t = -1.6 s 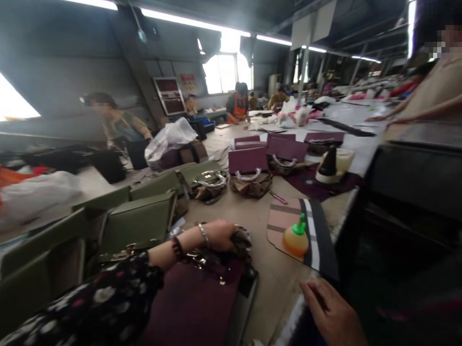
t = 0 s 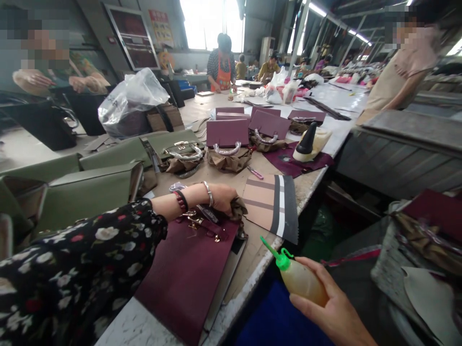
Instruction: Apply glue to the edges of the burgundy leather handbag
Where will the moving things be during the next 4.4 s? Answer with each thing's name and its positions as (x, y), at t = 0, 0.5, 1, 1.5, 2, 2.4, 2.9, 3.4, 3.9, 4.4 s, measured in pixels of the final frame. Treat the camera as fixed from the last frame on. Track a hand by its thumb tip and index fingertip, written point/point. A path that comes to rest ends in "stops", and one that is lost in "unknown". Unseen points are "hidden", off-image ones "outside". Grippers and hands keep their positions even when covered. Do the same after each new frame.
glue bottle with green nozzle: (301, 280) (289, 272) (285, 252) (282, 260) (287, 250) (286, 250) (287, 256) (284, 259) (283, 259) (284, 254)
right hand: (294, 290)/(298, 263) (286, 279)/(286, 254) (286, 256)/(279, 240) (285, 260)/(275, 246) (284, 256)/(279, 242) (284, 256)/(279, 241) (284, 259)/(279, 244) (282, 260)/(278, 244) stops

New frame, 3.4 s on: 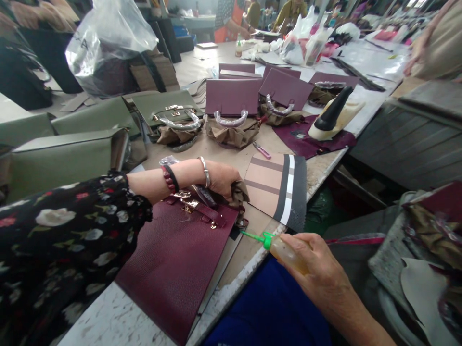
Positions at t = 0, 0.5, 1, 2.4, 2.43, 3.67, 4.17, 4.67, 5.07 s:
burgundy leather handbag with gold clasp: (179, 261) (179, 260) (179, 261) (178, 262) (178, 262) (178, 263) (165, 244) (165, 244) (163, 247)
glue bottle with green nozzle: (290, 254) (289, 254) (290, 248) (280, 273) (281, 272) (273, 294) (293, 280) (294, 264) (272, 285)
left hand: (229, 203)/(242, 200) (228, 202)/(243, 200) (228, 203)/(244, 199) (228, 204)/(243, 200) (228, 204)/(243, 200) (226, 204)/(242, 199) (210, 171)/(235, 169) (212, 176)/(233, 174) (210, 179)/(232, 175)
right hand: (285, 253)/(283, 235) (284, 256)/(280, 239) (284, 255)/(280, 236) (279, 270)/(272, 251) (279, 270)/(273, 250) (273, 296)/(264, 272) (284, 284)/(284, 256) (285, 270)/(286, 243) (268, 288)/(265, 262)

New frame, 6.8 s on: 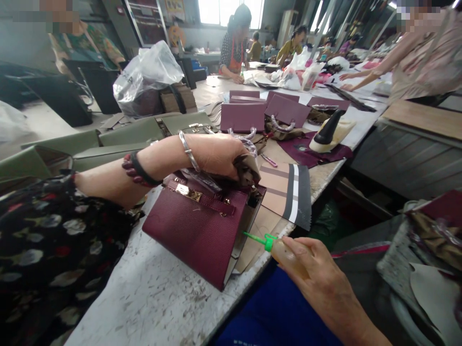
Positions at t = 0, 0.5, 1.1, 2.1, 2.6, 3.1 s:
burgundy leather handbag with gold clasp: (202, 229) (211, 210) (235, 192) (236, 201) (236, 206) (234, 208)
glue bottle with green nozzle: (290, 257) (290, 263) (295, 239) (286, 233) (281, 242) (281, 243)
left hand: (237, 176)/(257, 179) (239, 161)/(250, 164) (238, 169)/(257, 178) unknown
right hand: (288, 261)/(284, 242) (285, 267)/(282, 246) (289, 242)/(291, 224) (282, 240)/(283, 223) (280, 249)/(278, 228) (279, 250)/(277, 228)

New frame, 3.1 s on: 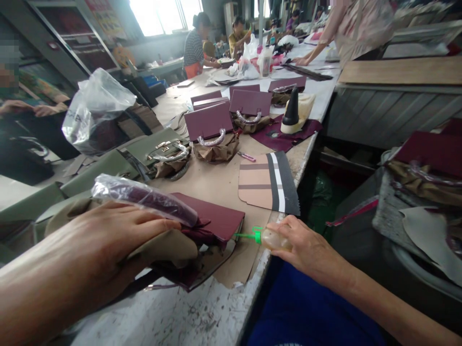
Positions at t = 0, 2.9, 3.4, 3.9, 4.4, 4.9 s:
burgundy leather handbag with gold clasp: (199, 235) hidden hidden (185, 260) stops
glue bottle with green nozzle: (274, 239) (273, 270) (274, 269) (274, 266) (272, 260) (267, 258)
right hand: (275, 247)/(267, 226) (274, 285)/(262, 256) (274, 282)/(262, 256) (275, 284)/(263, 257) (272, 276)/(262, 251) (267, 269)/(259, 246)

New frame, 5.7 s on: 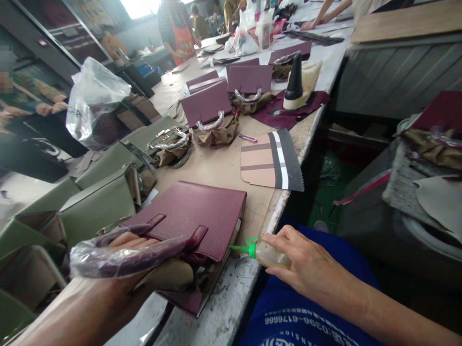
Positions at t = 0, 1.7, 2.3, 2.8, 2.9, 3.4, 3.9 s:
glue bottle with green nozzle: (272, 254) (270, 288) (272, 269) (270, 273) (269, 281) (270, 267) (270, 257)
right hand: (273, 268)/(261, 241) (278, 303)/(254, 268) (278, 284)/(257, 257) (276, 279)/(255, 257) (276, 282)/(254, 259) (270, 267)/(255, 254) (271, 261)/(257, 246)

